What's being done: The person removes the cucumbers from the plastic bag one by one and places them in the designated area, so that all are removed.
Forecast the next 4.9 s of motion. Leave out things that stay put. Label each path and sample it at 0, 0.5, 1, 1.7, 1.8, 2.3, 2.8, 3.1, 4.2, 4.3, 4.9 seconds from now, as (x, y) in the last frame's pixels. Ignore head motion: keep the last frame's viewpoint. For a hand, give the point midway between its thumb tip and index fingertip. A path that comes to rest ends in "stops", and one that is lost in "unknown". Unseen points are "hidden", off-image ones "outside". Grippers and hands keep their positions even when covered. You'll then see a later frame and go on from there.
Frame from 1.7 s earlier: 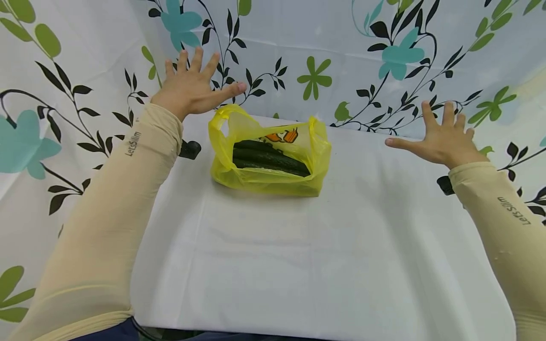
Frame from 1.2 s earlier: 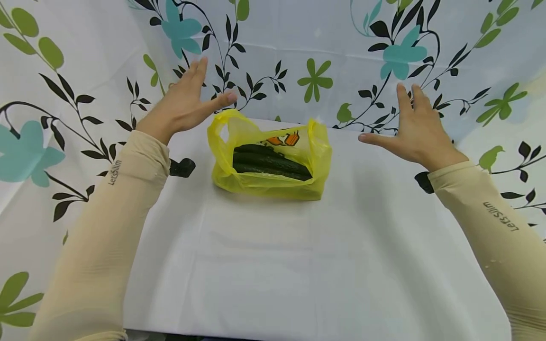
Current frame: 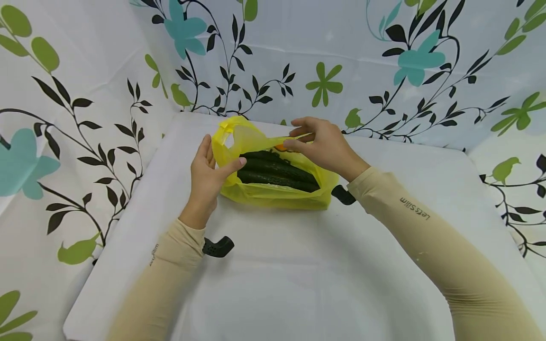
dark green cucumber: (279, 172) (279, 172) (279, 172) (273, 187) (275, 189) (277, 192) (285, 186) (283, 182) (341, 99) (359, 89) (426, 73)
left hand: (222, 145) (224, 158) (229, 164) (229, 162) (229, 162) (227, 163) (218, 160) (213, 160) (217, 163) stops
right hand: (283, 134) (269, 162) (264, 182) (267, 190) (267, 192) (269, 194) (277, 185) (281, 183) (308, 134) (318, 124) (389, 87)

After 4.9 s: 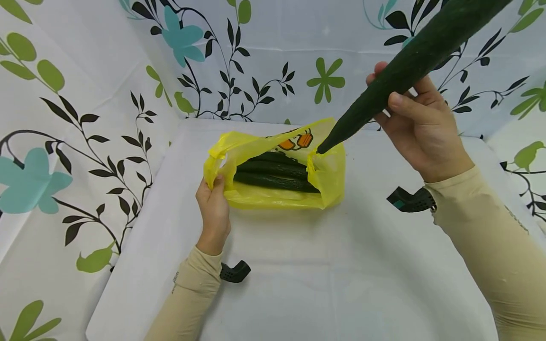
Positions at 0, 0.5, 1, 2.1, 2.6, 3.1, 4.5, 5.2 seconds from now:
dark green cucumber: (414, 64) (463, 65) (436, 100) (406, 170) (408, 176) stops
right hand: (384, 80) (433, 78) (432, 108) (405, 172) (405, 176) (400, 176) (320, 138) (275, 121)

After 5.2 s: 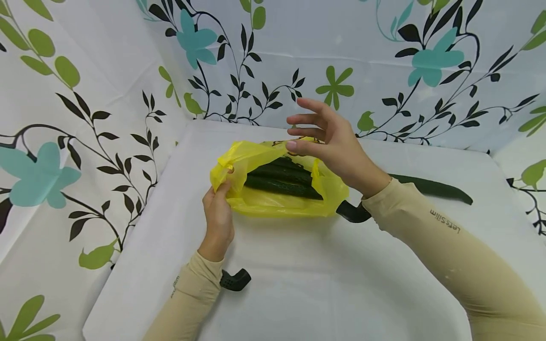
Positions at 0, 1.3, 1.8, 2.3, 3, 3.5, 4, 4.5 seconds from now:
dark green cucumber: (282, 188) (282, 188) (279, 188) (281, 191) (282, 192) (288, 190) (290, 192) (291, 180)
right hand: (288, 125) (272, 177) (270, 188) (271, 191) (279, 190) (287, 189) (293, 192) (290, 185)

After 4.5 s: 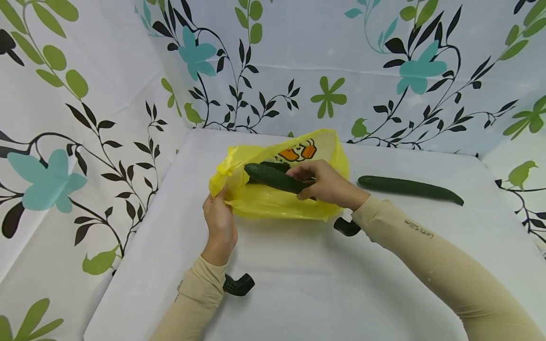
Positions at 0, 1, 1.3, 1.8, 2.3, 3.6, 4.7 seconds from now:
dark green cucumber: (288, 182) (345, 109) (391, 89) (435, 90) (433, 128) (412, 196) (410, 201)
right hand: (287, 187) (312, 142) (348, 120) (396, 117) (413, 147) (407, 199) (406, 203)

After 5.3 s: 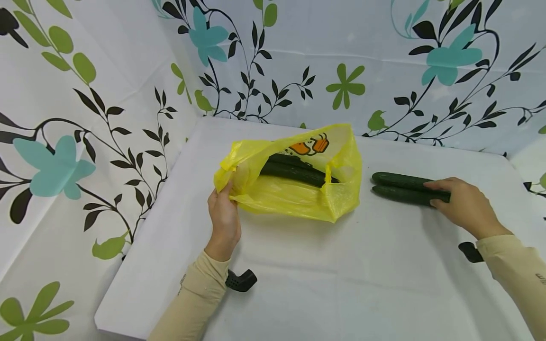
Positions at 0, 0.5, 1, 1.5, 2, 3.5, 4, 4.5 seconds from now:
right hand: (422, 194) (386, 168) (317, 164) (286, 145) (281, 159) (285, 176) (288, 179) (290, 184)

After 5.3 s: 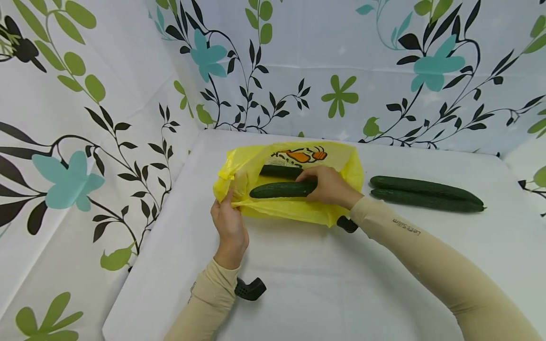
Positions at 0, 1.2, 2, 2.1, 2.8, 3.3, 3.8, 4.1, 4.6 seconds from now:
dark green cucumber: (298, 189) (310, 165) (431, 102) (445, 102) (456, 152) (430, 173) (421, 197) (423, 204) (426, 211)
right hand: (296, 191) (302, 179) (386, 140) (399, 141) (436, 170) (432, 184) (422, 199) (423, 207) (426, 212)

